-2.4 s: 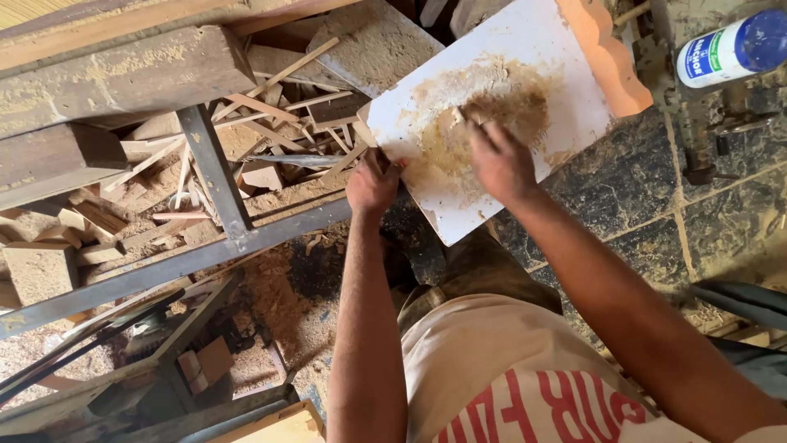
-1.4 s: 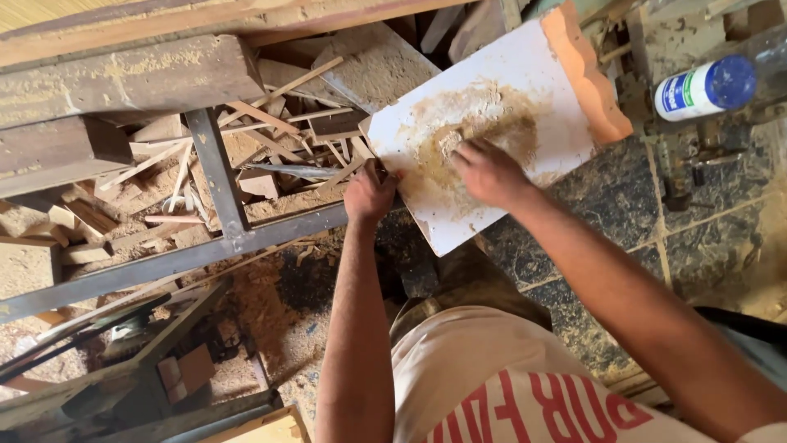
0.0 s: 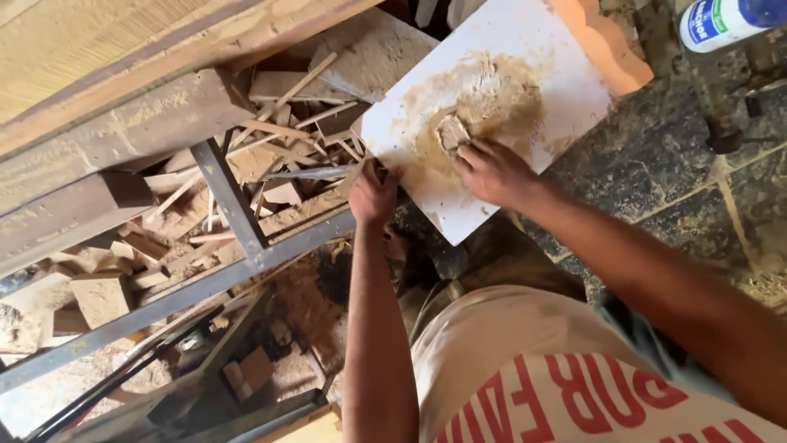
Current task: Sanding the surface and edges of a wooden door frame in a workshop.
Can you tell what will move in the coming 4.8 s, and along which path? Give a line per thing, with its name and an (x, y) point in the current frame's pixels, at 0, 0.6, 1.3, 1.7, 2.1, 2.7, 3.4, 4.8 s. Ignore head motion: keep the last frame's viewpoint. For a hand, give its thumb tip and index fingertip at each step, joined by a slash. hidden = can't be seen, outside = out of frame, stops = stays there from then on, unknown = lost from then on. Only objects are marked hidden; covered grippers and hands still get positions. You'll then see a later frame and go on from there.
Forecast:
small dark putty scraper: (457, 145) (455, 149) (445, 149) (453, 155) (457, 156) (481, 363) (571, 237) hidden
left hand: (399, 165)/(380, 168) (395, 170)/(365, 155) (388, 161)/(361, 147) (384, 159)/(364, 155) (378, 167)/(360, 163) (474, 416)/(459, 405) (514, 428)/(506, 408) outside
right hand: (466, 164)/(458, 152) (464, 171)/(446, 149) (452, 160)/(443, 153) (464, 162)/(452, 158) (474, 164)/(454, 150) (521, 369)/(472, 359) (588, 241)/(594, 246) outside

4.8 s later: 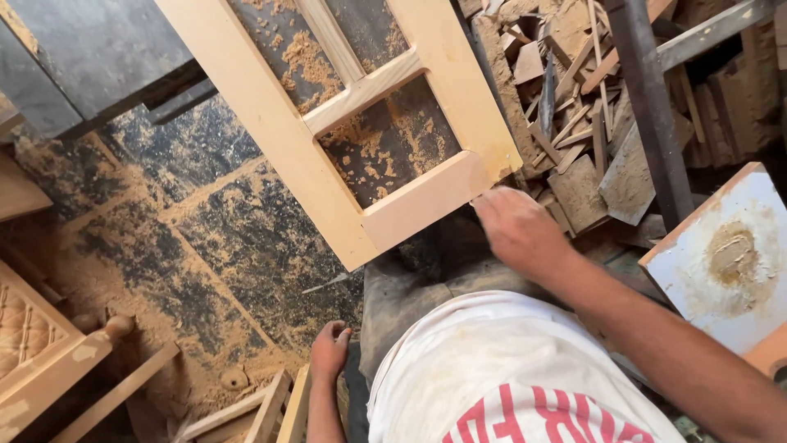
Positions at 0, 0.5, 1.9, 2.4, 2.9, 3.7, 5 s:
small dark putty scraper: hidden (480, 144) hidden hidden (577, 256) (464, 152) (407, 31)
left hand: (349, 330)/(343, 323) (366, 327)/(364, 323) (355, 319)/(356, 313) (365, 228)/(360, 221) (535, 161)/(528, 79) (483, 178)/(499, 163) (413, 45)/(427, 55)
right hand: (493, 215)/(485, 201) (500, 167)/(479, 148) (498, 105)/(496, 94) (524, 160)/(520, 150) (573, 274)/(580, 246) (473, 183)/(468, 174) (621, 99)/(638, 98)

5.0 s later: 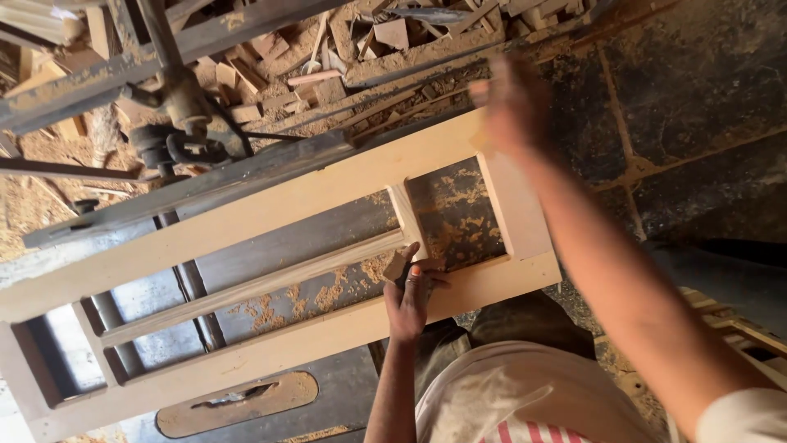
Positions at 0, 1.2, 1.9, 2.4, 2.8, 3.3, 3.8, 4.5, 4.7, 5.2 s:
small dark putty scraper: (401, 265) (362, 295) (333, 297) (339, 298) (338, 296) (334, 292) (339, 290) (355, 285) (357, 287) (356, 298)
left hand: (414, 268)/(417, 245) (373, 302)/(369, 270) (347, 294)/(341, 267) (353, 292)/(346, 266) (352, 292)/(346, 264) (350, 288)/(342, 261) (355, 287)/(346, 260) (366, 282)/(357, 257) (368, 283)/(356, 257) (363, 298)/(346, 268)
right hand: (490, 75)/(494, 58) (455, 306)/(441, 269) (438, 185)/(464, 157) (437, 174)/(470, 149) (434, 178)/(464, 150) (434, 169)/(467, 144) (526, 159)/(560, 111) (458, 192)/(488, 142) (461, 192)/(486, 149) (495, 187)/(516, 147)

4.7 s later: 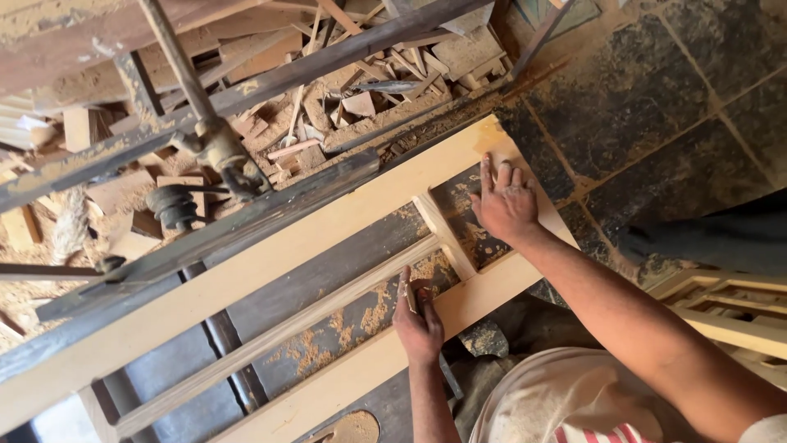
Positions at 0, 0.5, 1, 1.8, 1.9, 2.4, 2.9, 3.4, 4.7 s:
small dark putty scraper: (411, 298) (416, 305) (420, 304) (439, 298) (456, 307) (596, 294) (610, 265) (597, 299) (583, 291)
left hand: (420, 293)/(404, 267) (420, 306)/(402, 274) (425, 305)/(410, 272) (440, 291)/(425, 266) (458, 297)/(445, 273) (605, 295)/(568, 275) (608, 281)/(579, 261) (600, 300)/(573, 285) (582, 294)/(565, 276)
right hand: (474, 200)/(489, 156) (500, 191)/(510, 152) (501, 200)/(490, 165) (578, 204)/(548, 218) (575, 206)/(543, 220) (585, 211)/(571, 226) (633, 225)/(605, 249) (561, 201)/(559, 216) (570, 199)/(568, 218)

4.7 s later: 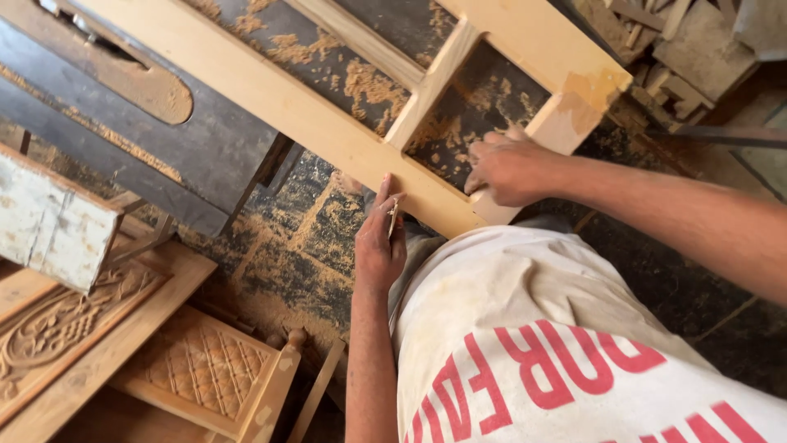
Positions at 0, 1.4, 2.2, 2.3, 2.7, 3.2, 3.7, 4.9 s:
small dark putty scraper: (392, 220) (396, 199) (361, 204) (359, 205) (339, 209) (361, 193) (396, 204) (390, 206)
left hand: (391, 223)/(400, 195) (397, 203)/(403, 177) (363, 214)/(380, 189) (359, 216)/(379, 191) (345, 214)/(361, 190) (362, 209)/(383, 185) (386, 205)/(411, 174) (361, 216)/(376, 188)
right hand: (499, 182)/(476, 192) (503, 192)/(487, 173) (512, 198)/(518, 162) (504, 195)/(511, 160) (504, 185)/(509, 151) (509, 189)/(504, 172) (425, 237)/(414, 203) (535, 194)/(533, 157)

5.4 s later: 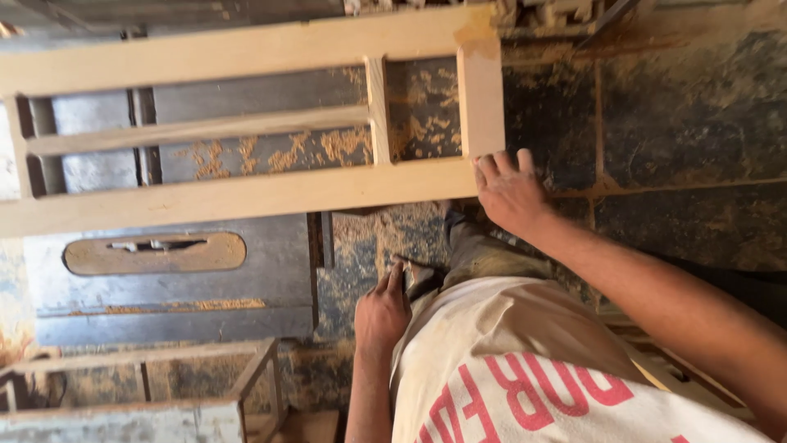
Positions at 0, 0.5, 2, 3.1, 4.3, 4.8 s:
small dark putty scraper: (417, 276) (419, 273) (521, 276) (542, 247) (428, 197) (421, 155)
left hand: (398, 288)/(397, 260) (394, 296)/(390, 268) (529, 267)/(509, 257) (546, 235)/(546, 219) (679, 337)/(680, 334) (608, 325)/(601, 319)
right hand: (490, 180)/(480, 159) (518, 180)/(504, 145) (571, 174)/(535, 190) (553, 233)/(533, 237) (424, 200)/(444, 189) (431, 141)/(426, 158)

